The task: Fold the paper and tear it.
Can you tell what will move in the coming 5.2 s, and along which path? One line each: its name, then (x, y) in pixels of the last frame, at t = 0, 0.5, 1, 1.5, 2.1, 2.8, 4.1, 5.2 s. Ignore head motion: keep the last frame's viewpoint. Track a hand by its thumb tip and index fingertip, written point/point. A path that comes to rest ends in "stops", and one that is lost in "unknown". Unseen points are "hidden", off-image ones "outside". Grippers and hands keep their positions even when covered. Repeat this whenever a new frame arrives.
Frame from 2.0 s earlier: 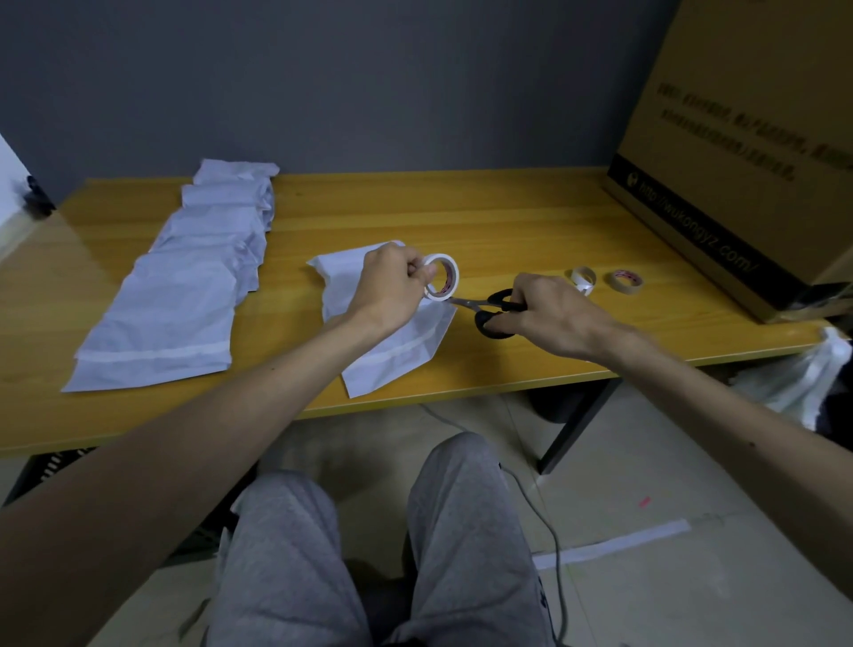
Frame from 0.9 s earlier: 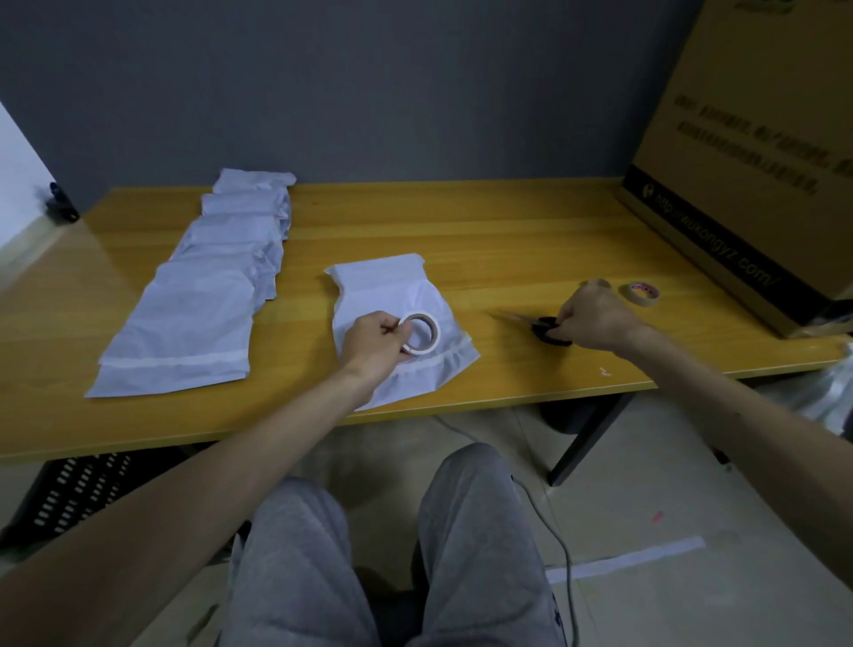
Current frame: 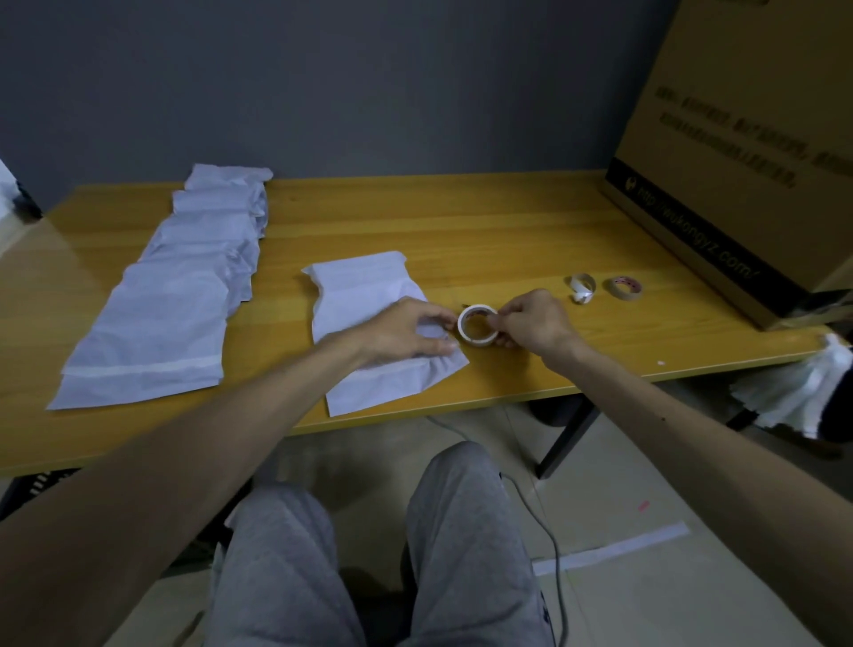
left hand: (455, 347)/(460, 324) (450, 348)/(447, 345) (450, 338)/(447, 343) (453, 336)/(451, 337) (458, 337)/(452, 334) (454, 338)/(447, 335) (451, 330)/(447, 338) (358, 345)/(360, 318)
right hand: (489, 317)/(494, 329) (473, 324)/(474, 327) (484, 330)/(472, 328) (464, 343)/(461, 330) (467, 343)/(463, 329) (464, 338)/(458, 340) (465, 341)/(460, 344) (418, 321)/(414, 290)

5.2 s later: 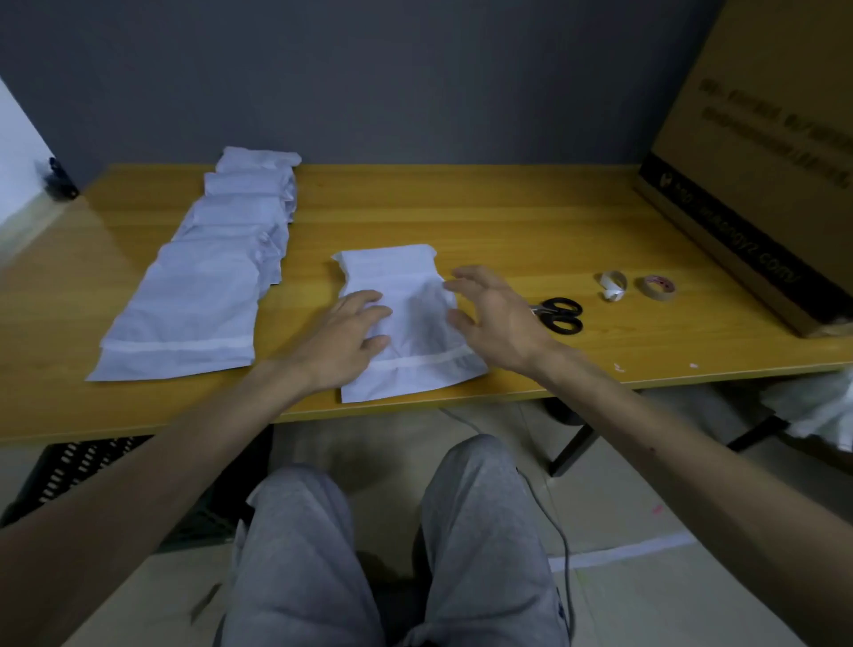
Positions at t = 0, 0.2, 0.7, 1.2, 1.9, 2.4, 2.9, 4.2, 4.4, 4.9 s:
white paper bag: (404, 321) (393, 311) (394, 304) (397, 301) (395, 302) (395, 302) (395, 302) (385, 305) stops
left hand: (386, 333)/(388, 306) (384, 325)/(386, 294) (353, 329)/(353, 309) (345, 330)/(344, 308) (345, 332)/(348, 304) (339, 332)/(345, 303) (339, 333)/(347, 303) (359, 333)/(377, 304) (381, 331)/(385, 300) (380, 335)/(379, 301)
right hand: (448, 311)/(444, 280) (406, 331)/(406, 305) (384, 328)/(381, 290) (351, 335)/(368, 289) (356, 341)/(374, 277) (372, 336)/(399, 272) (398, 338)/(422, 282) (393, 342)/(407, 295) (394, 341)/(409, 294) (400, 340)/(419, 285)

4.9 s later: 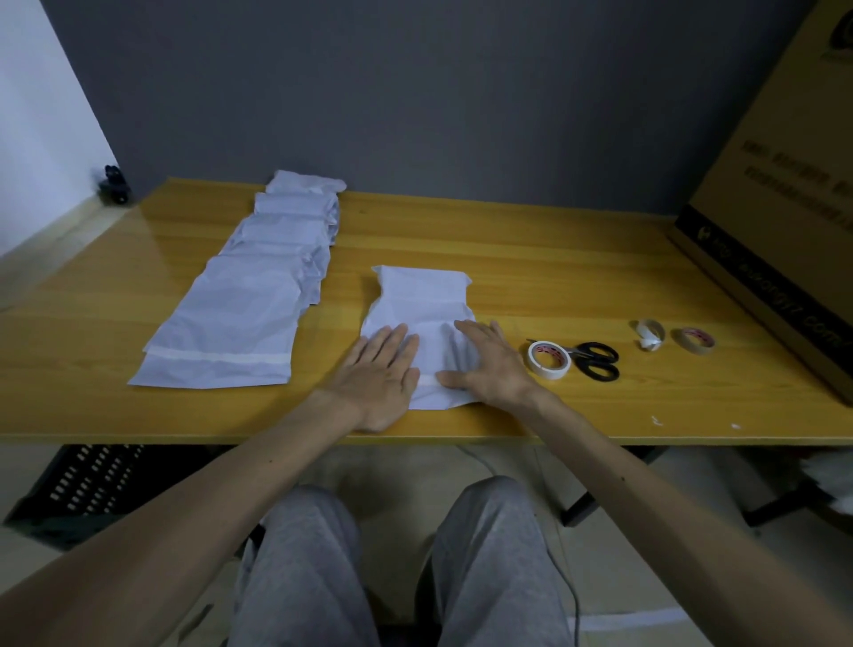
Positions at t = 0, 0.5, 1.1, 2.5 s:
left hand: (415, 365)/(416, 330) (415, 364)/(417, 330) (416, 364)/(417, 332) (394, 307)/(389, 281)
right hand: (434, 371)/(456, 318) (474, 376)/(493, 321) (489, 379)/(492, 324) (467, 311)/(473, 305)

